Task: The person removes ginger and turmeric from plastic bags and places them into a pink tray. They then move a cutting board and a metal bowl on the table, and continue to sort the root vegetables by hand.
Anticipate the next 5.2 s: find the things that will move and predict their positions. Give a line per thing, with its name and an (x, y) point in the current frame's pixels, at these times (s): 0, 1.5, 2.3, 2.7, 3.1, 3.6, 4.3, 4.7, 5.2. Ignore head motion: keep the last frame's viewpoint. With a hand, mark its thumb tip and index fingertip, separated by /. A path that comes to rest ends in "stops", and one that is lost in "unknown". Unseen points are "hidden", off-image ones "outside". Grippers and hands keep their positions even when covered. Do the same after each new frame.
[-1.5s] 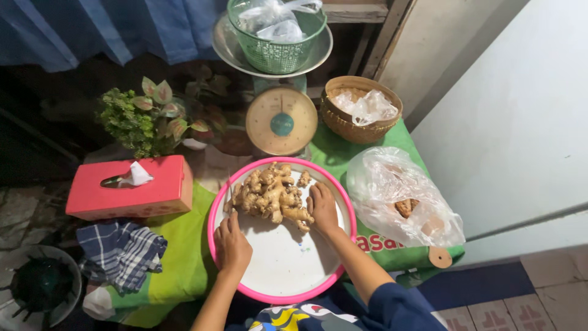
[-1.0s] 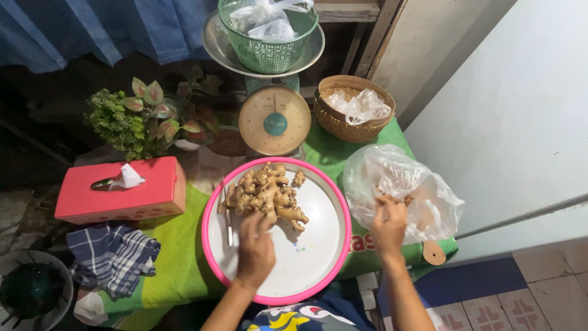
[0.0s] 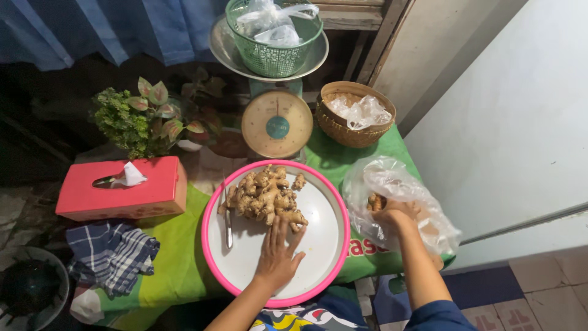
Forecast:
large clear plastic bag: (397, 202) (407, 190) (356, 200) (373, 203) (373, 203) (380, 204) (381, 208) (379, 211) (378, 215)
bunch of turmeric roots: (377, 202) (387, 178) (390, 184) (306, 238) (300, 221) (317, 210) stops
left hand: (304, 254)/(303, 225) (278, 232)/(279, 230) (280, 243)/(282, 236) (282, 243)/(284, 232) (280, 242)/(281, 236) (349, 248)/(366, 230) (351, 229)/(353, 208) (351, 231)/(353, 211) (343, 216)/(354, 180)
right hand: (371, 214)/(387, 203) (381, 188)/(377, 169) (379, 195)/(399, 182) (295, 238)/(292, 218) (296, 223)/(299, 198) (373, 218)/(385, 190) (359, 214)/(362, 196) (364, 216)/(363, 200) (367, 218)/(374, 196)

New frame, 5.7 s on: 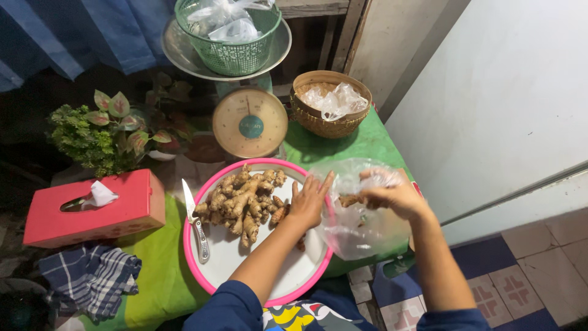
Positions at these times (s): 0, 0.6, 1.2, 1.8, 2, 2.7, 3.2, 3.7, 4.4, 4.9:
large clear plastic bag: (358, 210) (359, 209) (370, 196) (370, 201) (368, 202) (364, 207) (365, 207) (371, 204) (370, 199) (372, 197)
left hand: (314, 210)/(331, 171) (322, 213)/(333, 207) (277, 213)/(282, 209) (305, 227)/(312, 218) (344, 253)/(351, 222) (333, 247)/(344, 230) (335, 248)/(341, 229) (338, 223)/(337, 198) (290, 189)/(288, 184) (337, 243)/(341, 213)
right hand: (368, 193)/(365, 179) (363, 188)/(370, 188) (288, 229)/(293, 218) (356, 204)/(348, 194) (358, 227)/(353, 217) (336, 222)/(331, 197) (346, 211)/(340, 195) (350, 214)/(339, 206) (277, 234)/(271, 214) (361, 205)/(352, 200)

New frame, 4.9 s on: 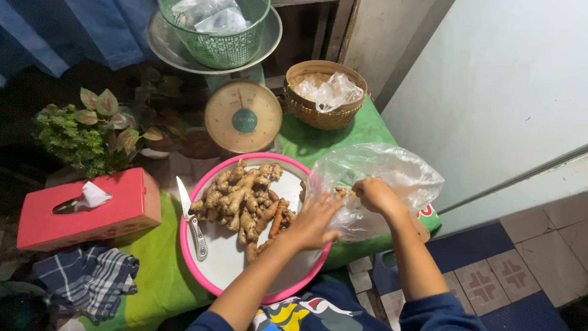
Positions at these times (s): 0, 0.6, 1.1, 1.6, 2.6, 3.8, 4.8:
large clear plastic bag: (373, 187) (363, 195) (369, 196) (367, 190) (375, 198) (278, 197) (223, 186)
left hand: (338, 234)/(341, 204) (332, 241)/(347, 221) (331, 239)/(345, 223) (335, 239)/(343, 233) (340, 233)/(344, 209) (208, 188)/(202, 181) (159, 190)/(163, 181)
right hand: (362, 195)/(353, 190) (338, 202)/(334, 196) (343, 190)/(343, 179) (297, 212)/(297, 203) (355, 195)/(365, 178) (306, 204)/(311, 189) (337, 194)/(344, 185)

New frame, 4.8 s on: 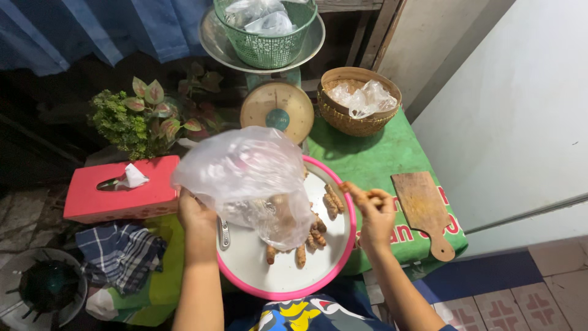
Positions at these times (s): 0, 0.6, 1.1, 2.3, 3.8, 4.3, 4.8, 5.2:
large clear plastic bag: (248, 182) (266, 196) (271, 195) (288, 193) (295, 209) (316, 185) (270, 201) (280, 213)
left hand: (187, 179)/(192, 172) (205, 175)/(216, 169) (200, 174)/(214, 163) (241, 171)/(237, 168) (285, 198)/(286, 175) (308, 212)/(276, 165) (268, 194)/(262, 185) (281, 212)/(273, 175)
right hand: (360, 200)/(368, 192) (318, 229)/(300, 227) (306, 225)/(308, 204) (310, 180)/(302, 181) (294, 210)/(299, 169) (330, 181)/(333, 169) (285, 222)/(282, 199) (273, 239)/(274, 187)

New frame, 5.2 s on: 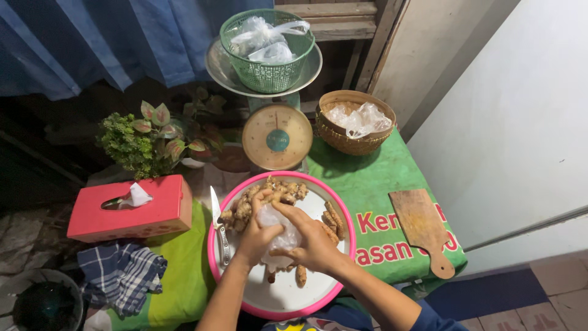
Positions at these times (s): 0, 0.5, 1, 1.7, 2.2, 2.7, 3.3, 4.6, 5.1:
large clear plastic bag: (278, 230) (312, 207) (381, 100) (352, 133) (342, 134) (347, 123) (342, 102) stops
bundle of small knotted plastic bags: (264, 40) (264, 40) (264, 40) (264, 40) (264, 40) (264, 40) (264, 40) outside (296, 192)
woven bamboo basket: (355, 122) (355, 122) (352, 116) (357, 123) (355, 122) (355, 114) (318, 111) stops
left hand: (280, 228)/(271, 192) (301, 196)/(297, 176) (345, 158)/(347, 128) (333, 155)/(335, 154) (330, 158)/(333, 156) (329, 166)/(329, 149) (276, 209)/(265, 182) (277, 215)/(270, 189) (268, 194)/(268, 176)
right hand: (272, 255)/(273, 204) (320, 214)/(314, 202) (365, 121)/(381, 98) (350, 155)/(348, 132) (334, 141)/(346, 134) (343, 145)/(347, 125) (292, 88)/(290, 77) (308, 0)/outside (315, 179)/(310, 174)

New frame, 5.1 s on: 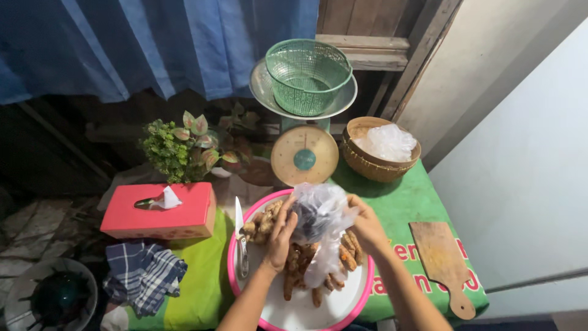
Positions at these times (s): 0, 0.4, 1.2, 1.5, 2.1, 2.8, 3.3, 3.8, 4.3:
green plastic basket: (308, 77) (308, 77) (308, 77) (308, 77) (308, 77) (310, 78) (338, 61) (444, 142) (423, 194)
bundle of small knotted plastic bags: (322, 221) (302, 230) (292, 255) (315, 174) (300, 67) (310, 69) stops
left hand: (294, 220)/(295, 202) (312, 254)/(311, 236) (295, 261)/(281, 235) (292, 243)/(279, 219) (299, 259)/(299, 230) (302, 265)/(301, 234) (297, 263)/(298, 234) (299, 270)/(298, 232) (297, 269)/(297, 232)
right hand: (341, 210)/(337, 204) (313, 244)/(314, 228) (292, 275)/(291, 235) (328, 180)/(322, 159) (304, 60)/(319, 47) (289, 115)/(298, 93) (319, 79)/(318, 78) (439, 169)/(440, 165) (427, 219)/(418, 211)

